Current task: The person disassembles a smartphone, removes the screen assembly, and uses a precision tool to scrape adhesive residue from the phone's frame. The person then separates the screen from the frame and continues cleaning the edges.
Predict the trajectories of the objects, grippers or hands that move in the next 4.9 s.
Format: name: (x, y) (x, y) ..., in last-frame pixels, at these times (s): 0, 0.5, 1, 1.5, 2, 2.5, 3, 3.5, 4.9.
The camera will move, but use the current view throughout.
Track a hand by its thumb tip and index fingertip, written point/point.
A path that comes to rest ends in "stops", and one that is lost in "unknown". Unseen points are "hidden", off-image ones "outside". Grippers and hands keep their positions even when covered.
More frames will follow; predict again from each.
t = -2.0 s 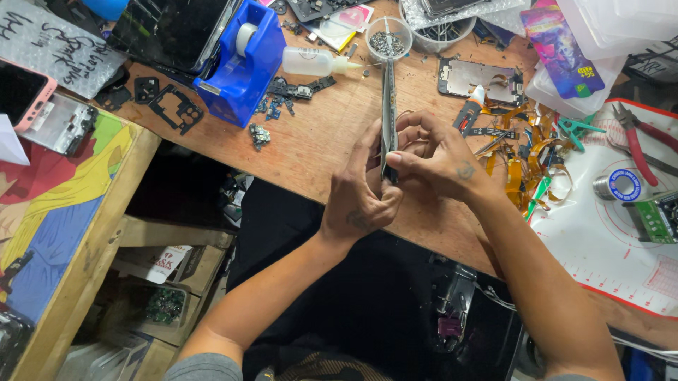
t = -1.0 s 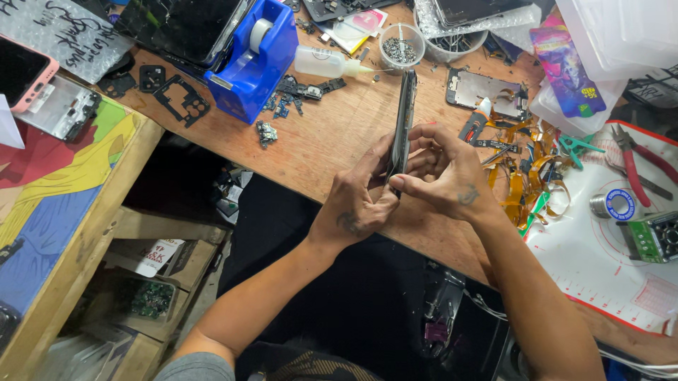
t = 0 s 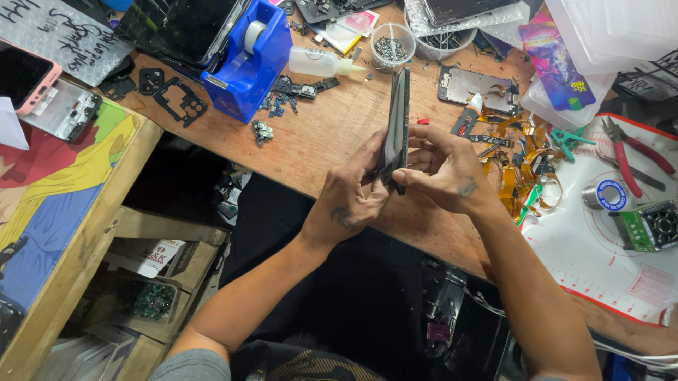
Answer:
screen assembly with orange flex cable: (394, 127) (387, 119) (396, 124) (398, 125) (400, 125) (380, 123) (381, 126) (393, 123) (387, 113)
left hand: (383, 178)/(385, 122) (389, 160)/(387, 124) (388, 168)/(401, 136) (388, 172)/(398, 139) (387, 187)/(399, 134) (387, 166)/(377, 105) (389, 162)/(390, 112) (392, 166)/(402, 105) (390, 131)/(393, 118)
right hand: (400, 176)/(400, 135) (399, 164)/(397, 129) (399, 167)/(398, 144) (401, 171)/(393, 146) (405, 172)/(395, 150) (399, 176)/(391, 132) (398, 184)/(395, 142) (406, 181)/(394, 151) (401, 171)/(393, 144)

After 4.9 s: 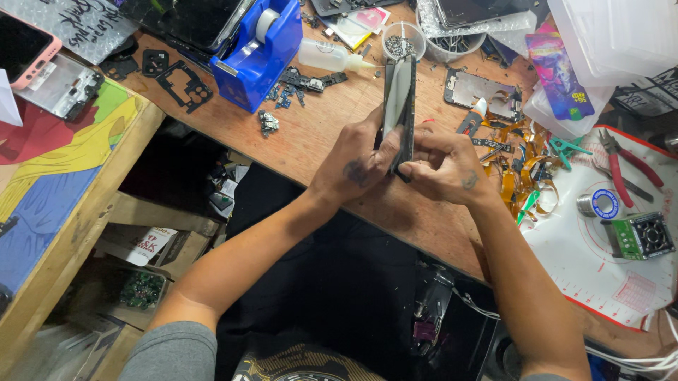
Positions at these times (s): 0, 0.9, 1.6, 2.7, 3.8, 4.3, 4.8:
smartphone frame: (409, 120) (418, 120) (400, 126) (396, 130) (441, 143) stops
screen assembly with orange flex cable: (394, 111) (400, 115) (389, 121) (385, 128) (427, 139) stops
left hand: (397, 128)/(398, 116) (396, 142)/(402, 120) (408, 114)/(393, 109) (393, 121)/(389, 120) (430, 145)/(442, 117) (418, 129)/(420, 133) (436, 132)/(433, 99)
right hand: (402, 170)/(395, 142) (414, 169)/(404, 153) (398, 179)/(396, 139) (395, 186)/(404, 122) (453, 148)/(467, 91) (458, 145)/(464, 87) (454, 142)/(463, 86)

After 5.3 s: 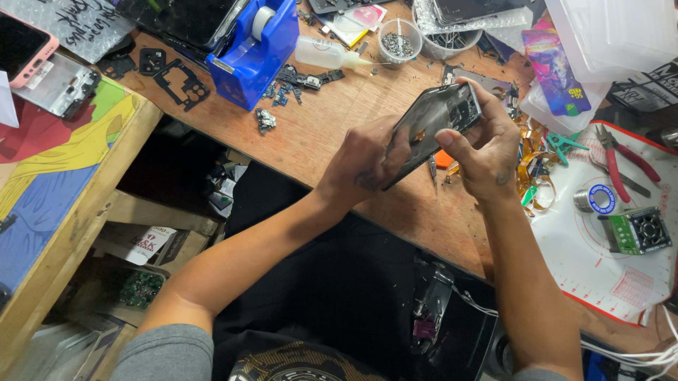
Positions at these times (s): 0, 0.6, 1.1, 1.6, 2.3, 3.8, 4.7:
smartphone frame: (434, 135) (438, 132) (460, 124) (434, 133) (389, 141) stops
screen assembly with orange flex cable: (414, 131) (399, 115) (342, 113) (350, 126) (351, 132) (363, 143) outside
left hand: (404, 139)/(403, 140) (387, 116)/(385, 137) (321, 97)/(341, 122) (353, 117)/(355, 98) (333, 110)/(353, 107) (350, 126)/(364, 117) (416, 150)/(415, 149)
right hand: (443, 134)/(461, 81) (449, 127)/(476, 94) (490, 118)/(499, 75) (484, 100)/(445, 90) (438, 118)/(446, 91) (381, 184)/(397, 136) outside

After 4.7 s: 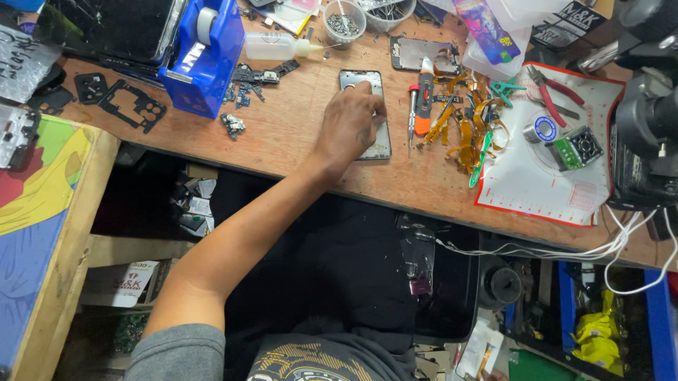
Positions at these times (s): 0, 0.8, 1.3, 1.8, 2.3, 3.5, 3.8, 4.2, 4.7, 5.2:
silver screwdriver with red cap: (412, 116) (412, 116) (412, 116) (412, 116) (412, 116) (412, 116) (412, 116) (405, 107) (408, 109) (407, 69)
left hand: (381, 119)/(380, 118) (370, 110)/(366, 110) (315, 103)/(319, 100) (324, 120)/(327, 104) (321, 123)/(316, 92) (309, 117)/(313, 113) (312, 109)/(311, 107) (309, 119)/(318, 93) (285, 106)/(292, 97) (308, 128)/(304, 126)
right hand: (450, 350)/(452, 347) (452, 298)/(449, 292) (376, 153)/(375, 140) (369, 131)/(368, 116) (365, 126)/(368, 118) (369, 119)/(363, 106) (397, 87)/(394, 80) (396, 99)/(400, 82) (396, 92)/(404, 57) (403, 61)/(408, 38)

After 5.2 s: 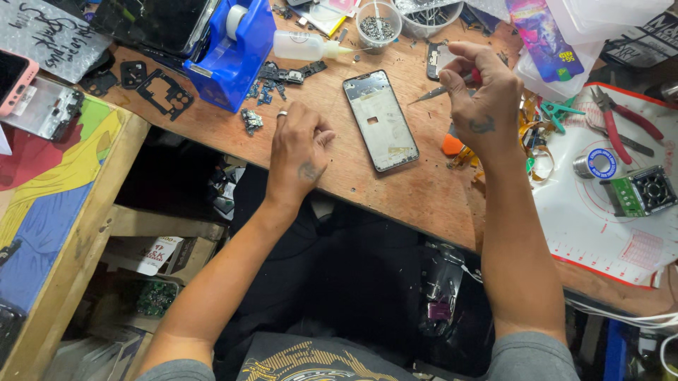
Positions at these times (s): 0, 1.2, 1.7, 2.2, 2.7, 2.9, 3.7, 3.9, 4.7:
smartphone frame: (380, 121) (382, 118) (374, 121) (363, 123) (365, 125) stops
silver screwdriver with red cap: (443, 90) (423, 112) stops
thin metal scraping tool: hidden (505, 90) (458, 113) (455, 177) (435, 194) (434, 192) (431, 190) (430, 187) (424, 192)
left hand: (329, 134)/(325, 131) (375, 152)/(381, 132) (394, 162)/(383, 118) (380, 150)/(373, 114) (379, 147)/(372, 111) (380, 146)/(372, 111) (382, 145)/(374, 111) (382, 146)/(374, 113) (393, 155)/(374, 116)
right hand: (444, 73)/(454, 47) (498, 106)/(518, 87) (477, 97)/(476, 98) (435, 165)/(438, 154) (419, 177)/(426, 178) (418, 175)/(427, 177) (418, 173)/(425, 174) (418, 172)/(424, 174) (419, 185)/(420, 177)

